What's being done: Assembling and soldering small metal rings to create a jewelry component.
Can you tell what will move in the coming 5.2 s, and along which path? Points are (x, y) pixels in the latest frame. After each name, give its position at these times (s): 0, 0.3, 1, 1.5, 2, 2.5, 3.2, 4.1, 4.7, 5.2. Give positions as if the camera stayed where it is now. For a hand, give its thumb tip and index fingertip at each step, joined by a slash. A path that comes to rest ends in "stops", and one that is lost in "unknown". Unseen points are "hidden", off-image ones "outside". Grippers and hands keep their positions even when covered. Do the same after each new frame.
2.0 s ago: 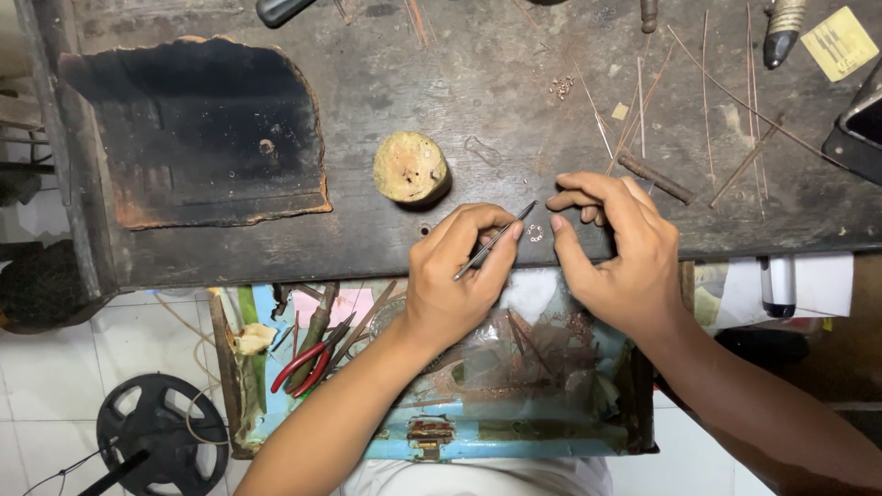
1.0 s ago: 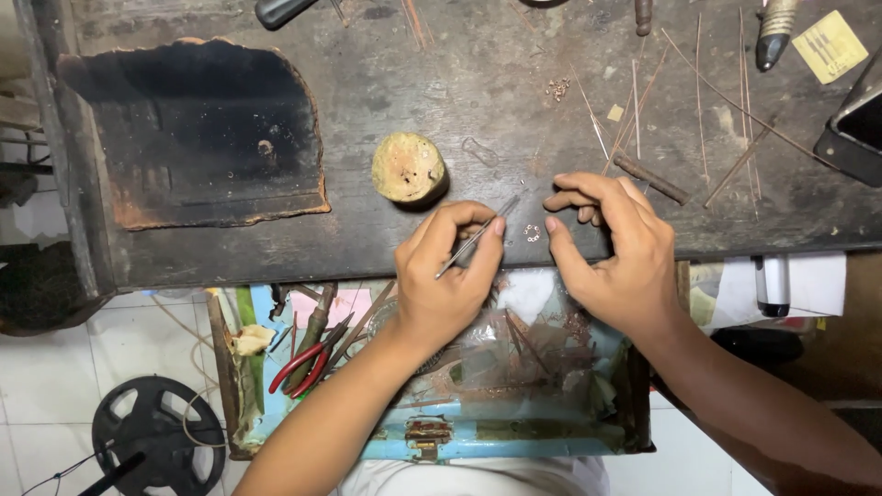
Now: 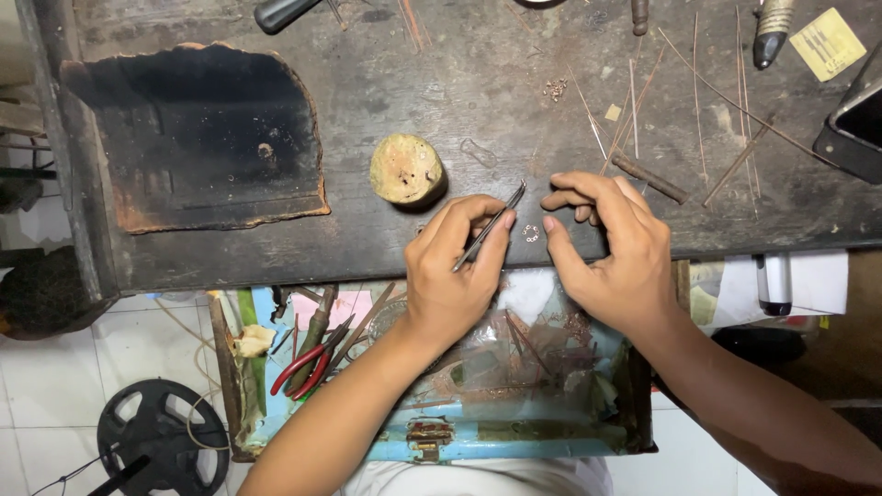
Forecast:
metal tweezers: (489, 229) (486, 230) (456, 240) (456, 247) (476, 273) (478, 272) (476, 271) (478, 270) (483, 226) (487, 224)
left hand: (509, 213)/(504, 210) (505, 213)/(503, 213) (482, 226)/(484, 232) (482, 235)/(484, 239) (507, 252)/(499, 262) (506, 251)/(500, 261) (504, 249)/(498, 259) (506, 249)/(498, 259) (503, 209)/(498, 206) (506, 208)/(504, 205)
right hand: (551, 215)/(552, 182) (551, 214)/(551, 181) (535, 227)/(534, 227) (536, 230)/(535, 221) (563, 208)/(561, 190) (560, 207)/(558, 191) stops

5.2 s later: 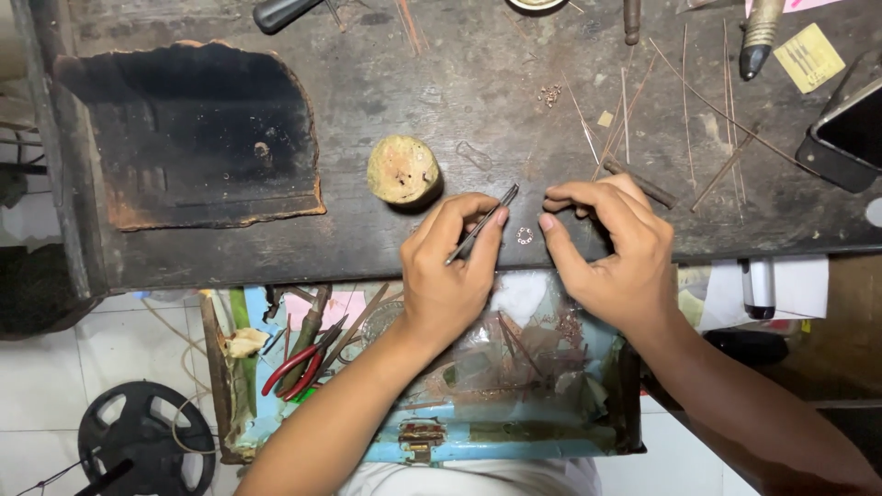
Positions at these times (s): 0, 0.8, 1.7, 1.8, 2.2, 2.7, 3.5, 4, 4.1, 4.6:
metal tweezers: (482, 225) (467, 286) (455, 283) (455, 287) (452, 289) (449, 287) (429, 276) (462, 279) stops
left hand: (502, 209)/(499, 206) (501, 284)/(491, 278) (495, 288)/(489, 276) (500, 293)/(490, 282) (498, 289)/(485, 278) (499, 285)/(489, 274) (484, 259)/(470, 266) (484, 243)/(481, 259) (485, 243)/(483, 259) (492, 244)/(487, 259)
right hand: (548, 212)/(549, 196) (540, 250)/(543, 253) (540, 271)/(553, 290) (539, 273)/(552, 293) (538, 272)/(549, 292) (534, 272)/(545, 291) (543, 243)/(552, 246) (535, 238)/(536, 227) (539, 237)/(531, 235) (539, 234)/(538, 228)

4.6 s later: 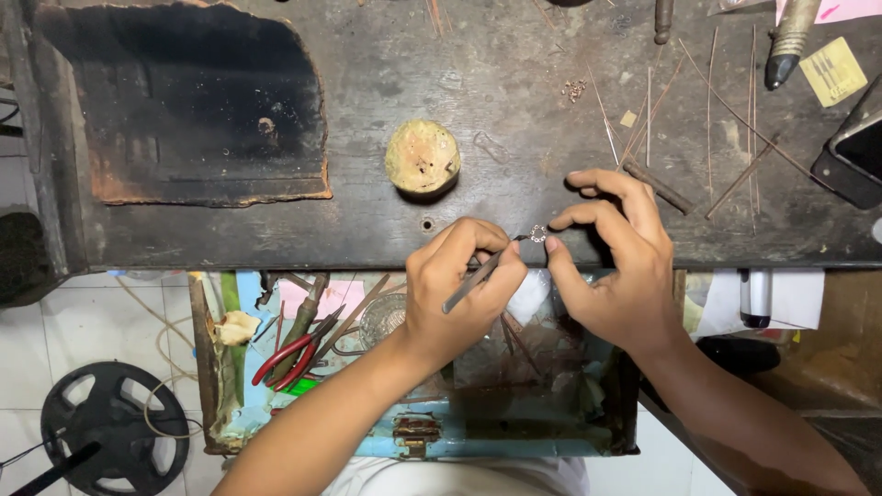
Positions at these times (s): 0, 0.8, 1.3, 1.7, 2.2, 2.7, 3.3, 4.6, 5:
metal tweezers: (478, 274) (480, 274) (483, 271) (483, 263) (503, 283) (521, 295) (505, 330) (514, 285) (519, 285)
left hand: (508, 242)/(503, 257) (509, 241)/(504, 256) (509, 239)/(504, 255) (509, 237)/(506, 253) (518, 249)/(513, 262) (532, 257)/(528, 274) (530, 290)/(517, 291) (503, 322)/(518, 330) (507, 320)/(522, 328)
right hand: (556, 234)/(556, 227) (551, 240)/(547, 238) (551, 244)/(539, 244) (553, 241)/(541, 246) (559, 236)/(547, 237) (558, 240)/(548, 243) (563, 235)/(553, 232) (587, 217)/(574, 211) (585, 214)/(575, 208)

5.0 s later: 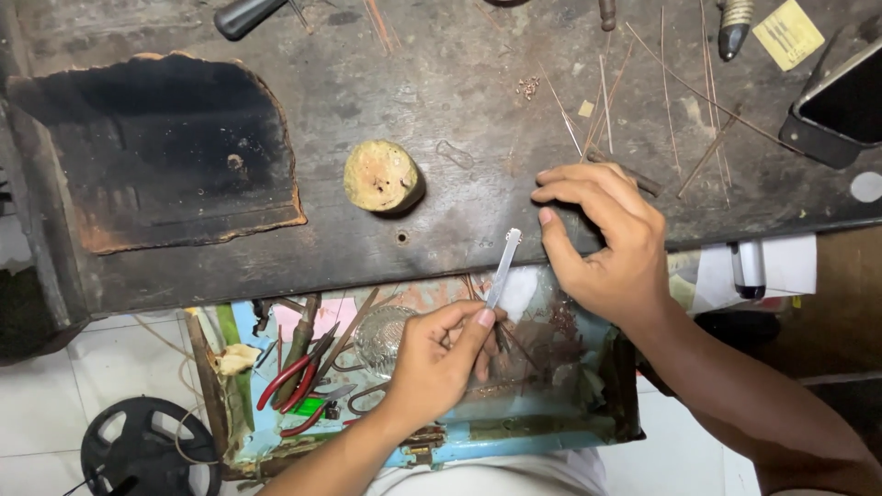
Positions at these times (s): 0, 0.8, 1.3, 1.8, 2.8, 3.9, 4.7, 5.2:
metal tweezers: (499, 281) (486, 288) (501, 273) (503, 279) (519, 269) (516, 266) (519, 277) (518, 275)
small circle of copper rings: (514, 236) (514, 236) (514, 236) (527, 230) (532, 226) stops
left hand: (489, 316)/(507, 323) (479, 326)/(497, 331) (494, 309)/(510, 316) (499, 317)/(515, 325) (513, 307)/(531, 313) (509, 304)/(525, 310) (511, 312)/(527, 319) (508, 313)/(525, 322)
right hand: (548, 204)/(537, 200) (558, 199)/(547, 194) (584, 186)/(564, 177) (589, 186)/(571, 173) (594, 180)/(573, 165) (592, 183)/(571, 165) (587, 183)/(568, 166) (585, 183)/(567, 169)

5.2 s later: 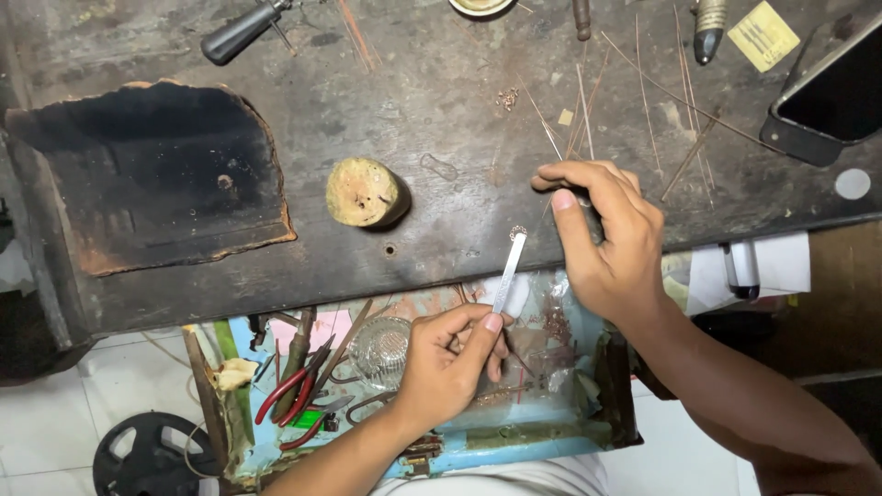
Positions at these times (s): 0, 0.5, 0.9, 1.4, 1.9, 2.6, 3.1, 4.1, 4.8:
metal tweezers: (504, 282) (501, 269) (504, 271) (501, 272) (495, 273) (502, 275) (506, 275) (487, 374) (490, 376)
left hand: (496, 321)/(514, 329) (495, 305)/(509, 314) (497, 308)/(512, 316) (493, 311)/(510, 316) (487, 311)/(503, 317) (493, 311)/(510, 319) (494, 312)/(509, 315) (457, 400)/(457, 392) (467, 396)/(454, 390)
right hand: (562, 191)/(545, 177) (562, 191)/(545, 177) (561, 194)/(544, 180) (560, 194)/(542, 178) (561, 194)/(543, 177) (557, 194)/(541, 178) (555, 193)/(535, 179) (545, 237)/(515, 197) (532, 290)/(551, 211)

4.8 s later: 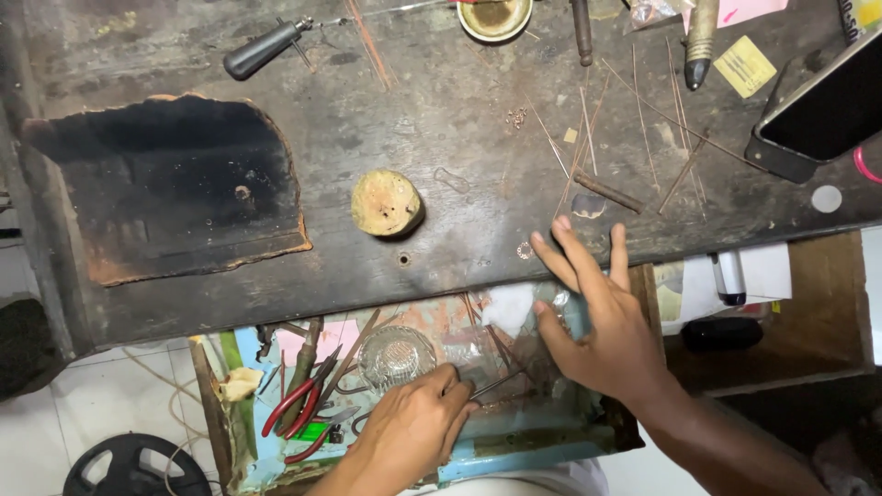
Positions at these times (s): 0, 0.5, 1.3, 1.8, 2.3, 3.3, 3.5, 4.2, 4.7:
small circle of copper rings: (525, 251) (525, 251) (525, 251) (525, 251) (525, 251) (525, 251) (482, 255) (476, 248) (472, 247)
small white flux dish: (493, 11) (493, 11) outside (288, 181) (335, 282) stops
thin red-handled applicator: (477, 1) (477, 1) hidden hidden (330, 275) (319, 281) stops
left hand: (475, 405)/(462, 399) (333, 135)/(341, 151) (499, 42)/outside (298, 230)/(268, 109) (359, 307)/(310, 244) (294, 303)/(290, 287) (288, 302)/(289, 294) stops
right hand: (541, 299)/(560, 223) (532, 288)/(524, 216) (527, 293)/(532, 219) (529, 291)/(532, 224) (527, 288)/(529, 228) (434, 314)/(428, 270) (391, 305)/(388, 269) (395, 280)/(394, 257) (392, 283)/(392, 259)

